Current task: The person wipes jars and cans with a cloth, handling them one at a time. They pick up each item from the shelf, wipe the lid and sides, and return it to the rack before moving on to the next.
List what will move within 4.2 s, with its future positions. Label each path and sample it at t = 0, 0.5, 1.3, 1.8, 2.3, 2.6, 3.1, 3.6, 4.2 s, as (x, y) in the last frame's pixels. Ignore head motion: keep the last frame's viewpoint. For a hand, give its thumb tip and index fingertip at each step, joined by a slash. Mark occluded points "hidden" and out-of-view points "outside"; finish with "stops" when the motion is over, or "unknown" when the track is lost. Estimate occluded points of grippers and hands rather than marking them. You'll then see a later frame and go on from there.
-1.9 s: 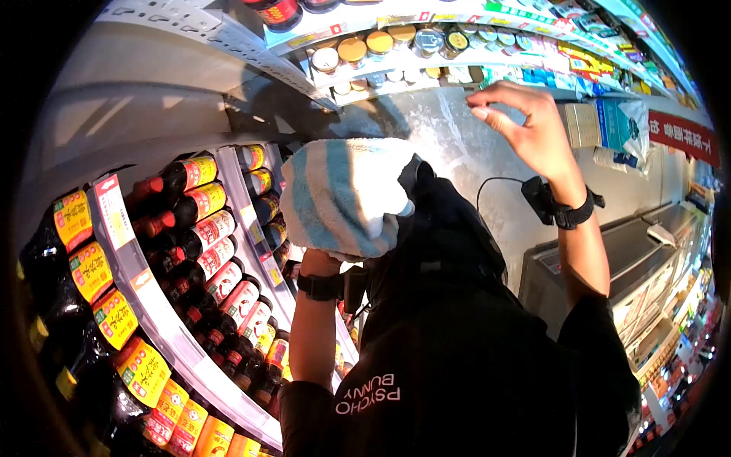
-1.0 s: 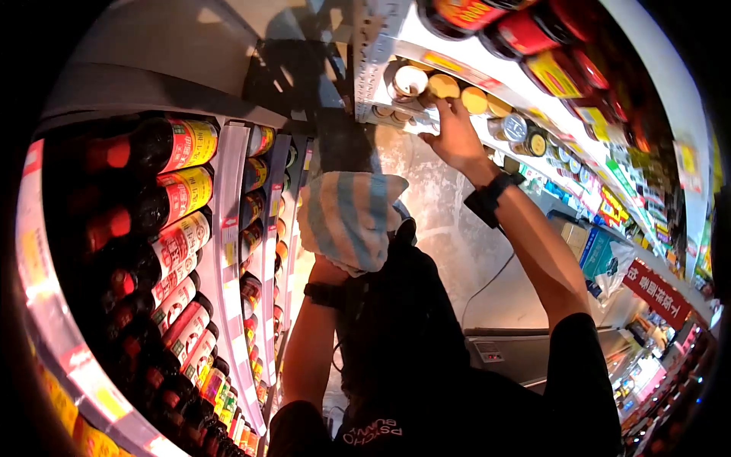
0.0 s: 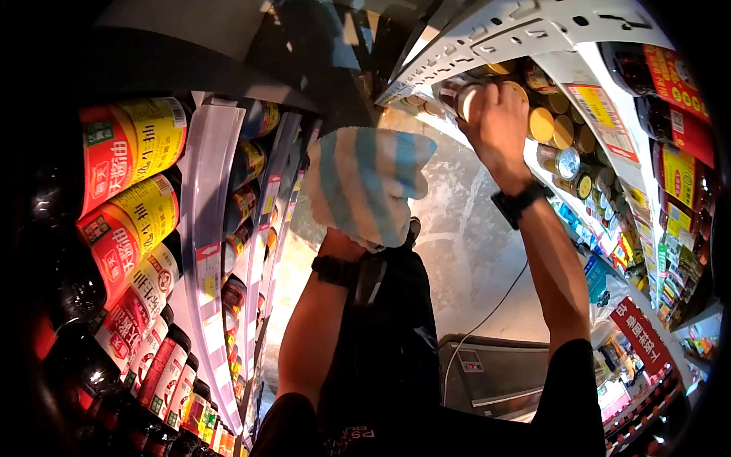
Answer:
blue and white striped cloth: (365, 185) (451, 215) (408, 134) (435, 148) (409, 148) (397, 151) (390, 158) (395, 157) (402, 170)
white-lidded jar with red label: (464, 101) (485, 212) (435, 149) (429, 177) (438, 172) (475, 142) (455, 80) (459, 72) (465, 71)
left hand: (399, 185)/(390, 153) (456, 182)/(469, 186) (414, 133)/(422, 138) (429, 169)/(431, 150) (382, 149)/(394, 138) (376, 145)/(385, 133) (365, 149)/(376, 137) (366, 152)/(380, 138) (384, 160)/(399, 150)
right hand: (466, 114)/(483, 90) (472, 234)/(490, 179) (422, 154)/(449, 124) (425, 179)/(432, 141) (439, 188)/(445, 154) (460, 171)/(488, 124) (447, 100)/(464, 64) (465, 88)/(472, 62) (499, 114)/(521, 100)

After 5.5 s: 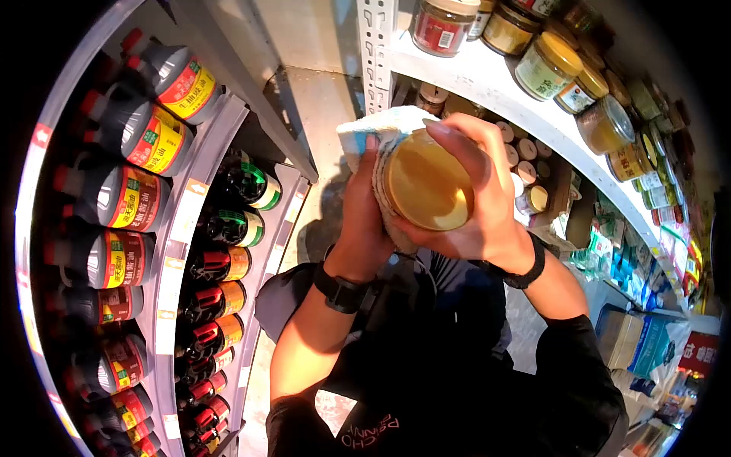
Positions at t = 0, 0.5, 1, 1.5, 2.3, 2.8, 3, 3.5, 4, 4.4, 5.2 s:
blue and white striped cloth: (377, 137) (411, 254) (413, 179) (409, 166) (409, 176) (406, 172) (407, 174) (408, 161) (394, 150) (387, 138) (380, 199)
gold-lidded jar with orange label: (428, 183) (417, 177) (420, 218) (432, 212) (498, 34) (492, 42) (488, 41) (491, 41) (497, 44) stops
gold-lidded jar with red and white label: outside outside outside outside outside outside outside outside outside outside (435, 161)
left hand: (365, 137)/(408, 131) (374, 166)/(411, 163) (420, 176)/(420, 161) (416, 165)/(412, 149) (381, 147)/(388, 140) (382, 148)/(385, 141) (383, 147)/(384, 137) (383, 139)/(384, 129) (372, 121)/(385, 121) (329, 113)/(380, 99) (370, 157)/(402, 148)
right hand: (405, 211)/(433, 119) (396, 220)/(453, 103) (419, 240)/(433, 138) (438, 229)/(416, 123) (481, 38)/outside (481, 42)/(506, 5) (484, 44)/(502, 9) (498, 50)/(496, 6) outside unknown

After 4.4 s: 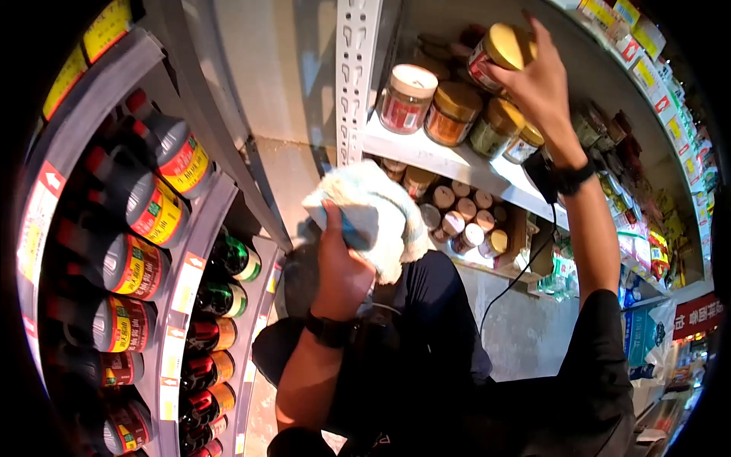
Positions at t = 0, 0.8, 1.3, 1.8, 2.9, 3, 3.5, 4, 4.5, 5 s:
blue and white striped cloth: (369, 217) (366, 268) (385, 268) (391, 227) (375, 255) (373, 255) (379, 252) (382, 255) (369, 256) (398, 234)
gold-lidded jar with red and white label: (499, 59) (411, 233) (413, 215) (407, 277) (478, 45) (473, 48) (477, 54) stops
clear can of reddish-brown paste with silver lid: (525, 70) (525, 70) (525, 70) (525, 70) (525, 70) (525, 70) (525, 70) (525, 70) (523, 69) (552, 83)
left hand: (321, 199)/(360, 183) (356, 234)/(380, 223) (371, 228)/(381, 216) (404, 236)/(402, 227) (346, 229)/(359, 222) (346, 228)/(359, 222) (348, 225)/(359, 219) (357, 224)/(365, 218) (345, 232)/(355, 226) (379, 221)/(379, 201)
right hand: (484, 60)/(520, 10) (384, 274)/(431, 178) (404, 250)/(436, 158) (413, 294)/(404, 210) (468, 32)/(501, 12) (461, 32)/(495, 14) (457, 42)/(483, 27) (519, 42)/(534, 31) (507, 51)/(508, 56) (546, 81)/(557, 51)

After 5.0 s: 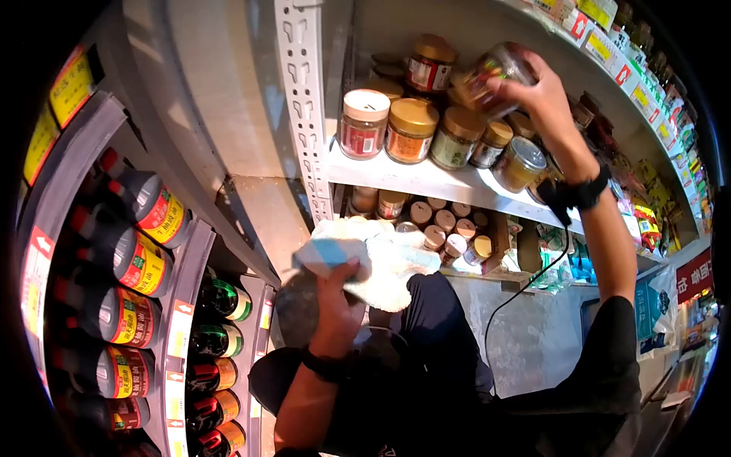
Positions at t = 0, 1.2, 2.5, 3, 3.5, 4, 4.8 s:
blue and white striped cloth: (368, 260) (366, 304) (342, 305) (333, 305) (342, 305) (358, 308) (357, 294)
clear can of reddish-brown paste with silver lid: (493, 82) (367, 252) (482, 63) (475, 70) (475, 74) (476, 76) (477, 81)
left hand: (347, 251)/(346, 231) (326, 256)/(332, 245) (297, 294)/(311, 272) (291, 303)/(294, 278) (304, 305)/(304, 279) (316, 294)/(325, 276) (319, 276)/(329, 258)
right hand: (493, 80)/(503, 46) (373, 289)/(361, 176) (469, 50)/(495, 31) (459, 45)/(480, 30) (461, 53)/(474, 57) (484, 57)/(495, 48) (458, 144)/(446, 97)

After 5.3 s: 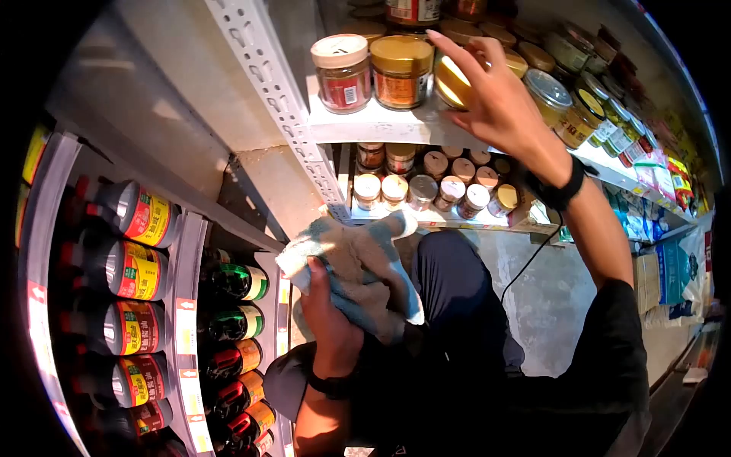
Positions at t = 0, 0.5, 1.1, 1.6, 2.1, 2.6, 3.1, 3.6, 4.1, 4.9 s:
blue and white striped cloth: (354, 272) (379, 319) (383, 315) (351, 240) (399, 238) (401, 262) (395, 268) (388, 266) (396, 258) (390, 257)
gold-lidded jar with green label: (459, 80) (357, 251) (349, 233) (378, 241) (418, 231) (505, 77) (466, 78) (458, 81) stops
left hand: (304, 256)/(327, 234) (316, 242)/(342, 215) (313, 246)/(336, 219) (351, 267)/(339, 219) (415, 269)/(402, 238) (360, 221)/(377, 221) (359, 233)/(374, 221) (348, 232)/(371, 226) (354, 227)/(375, 224) (342, 223)/(356, 216)
right hand: (458, 109)/(432, 34) (371, 307)/(316, 191) (344, 294)/(339, 154) (375, 273)/(359, 146) (420, 258)/(407, 144) (487, 93)/(506, 34) (444, 86)/(481, 42) (440, 84)/(478, 43) (449, 84)/(486, 47) (448, 94)/(489, 55)

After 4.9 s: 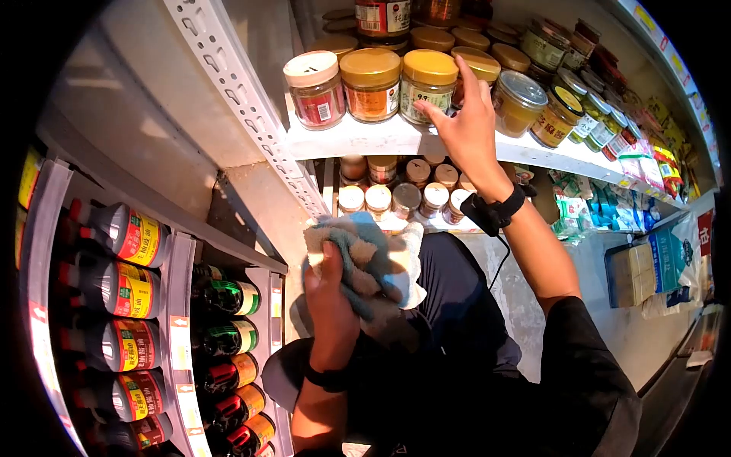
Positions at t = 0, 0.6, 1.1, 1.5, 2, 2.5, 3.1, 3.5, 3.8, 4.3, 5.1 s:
blue and white striped cloth: (368, 268) (370, 274) (379, 274) (381, 276) (380, 273) (381, 276) (388, 281) (383, 283) (385, 256) (298, 247) (278, 250)
clear can of tan paste with silver lid: (516, 104) (516, 104) (509, 101) (509, 100) (510, 104) (509, 105) (514, 102) (532, 87) (473, 182) (350, 273) (337, 258)
left hand: (319, 239)/(334, 231) (314, 247)/(333, 235) (328, 249)/(337, 234) (331, 250)/(342, 235) (324, 247)/(344, 233) (321, 248)/(348, 233) (332, 253)/(356, 233) (323, 252)/(351, 235) (320, 246)/(363, 227) (298, 256)/(323, 240) (265, 267)/(287, 226)
right hand: (419, 104)/(459, 61) (462, 91)/(481, 62) (498, 89)/(512, 65) (499, 97)/(518, 72) (509, 100)/(513, 59) (509, 106)/(514, 62) (517, 115)/(522, 60) (533, 109)/(545, 50) (483, 227)/(491, 119) (364, 319)/(326, 229) (328, 322)/(353, 176)

